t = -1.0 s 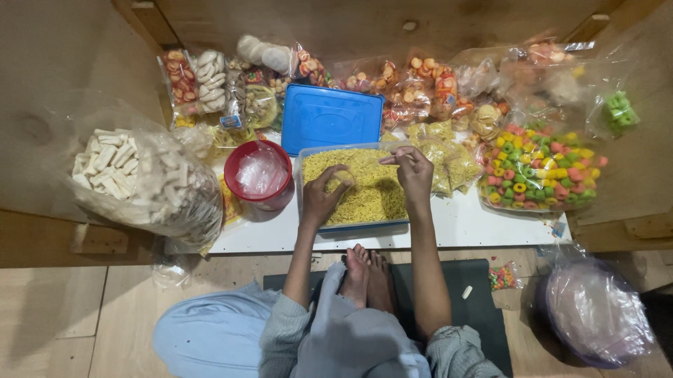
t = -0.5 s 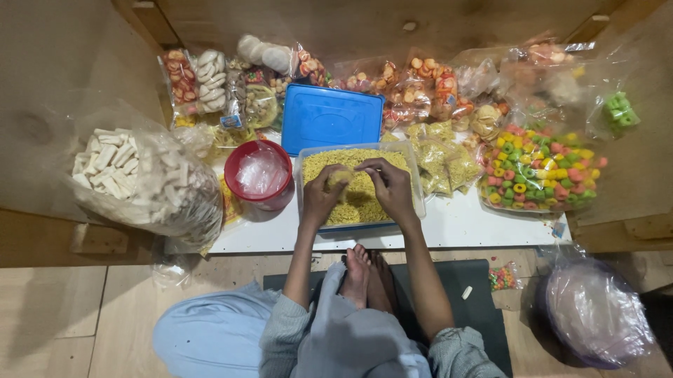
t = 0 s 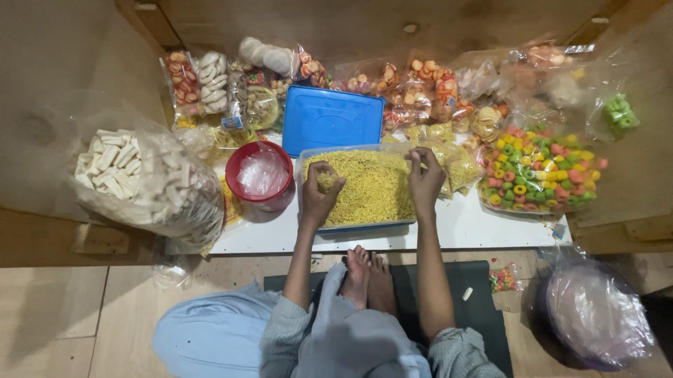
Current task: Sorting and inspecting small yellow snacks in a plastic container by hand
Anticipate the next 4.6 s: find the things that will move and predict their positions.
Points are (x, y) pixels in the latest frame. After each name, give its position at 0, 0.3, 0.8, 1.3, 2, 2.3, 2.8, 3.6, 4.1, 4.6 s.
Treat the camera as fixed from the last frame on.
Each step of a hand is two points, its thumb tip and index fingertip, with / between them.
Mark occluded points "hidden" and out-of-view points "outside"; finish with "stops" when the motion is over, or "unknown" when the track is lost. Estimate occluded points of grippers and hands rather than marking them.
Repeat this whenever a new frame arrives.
small clear plastic bag of yellow snacks: (327, 181) (327, 181) (323, 177) (331, 182) (337, 184) (339, 182) (331, 180) (340, 178) (345, 182) (348, 181)
left hand: (345, 179)/(331, 170) (341, 176)/(337, 167) (336, 171)/(325, 165) (345, 180)/(337, 172) (355, 185)/(342, 171) (359, 186)/(346, 172) (347, 177)/(336, 169) (340, 176)/(341, 163) (347, 178)/(346, 177) (345, 177)/(344, 176)
right hand: (416, 154)/(410, 153) (408, 158)/(401, 157) (386, 166)/(379, 167) (396, 158)/(390, 159) (388, 149)/(379, 150) (359, 167)/(355, 169) (386, 159)/(376, 159) (346, 177)/(341, 167) (352, 172)/(350, 173) (356, 170)/(353, 173)

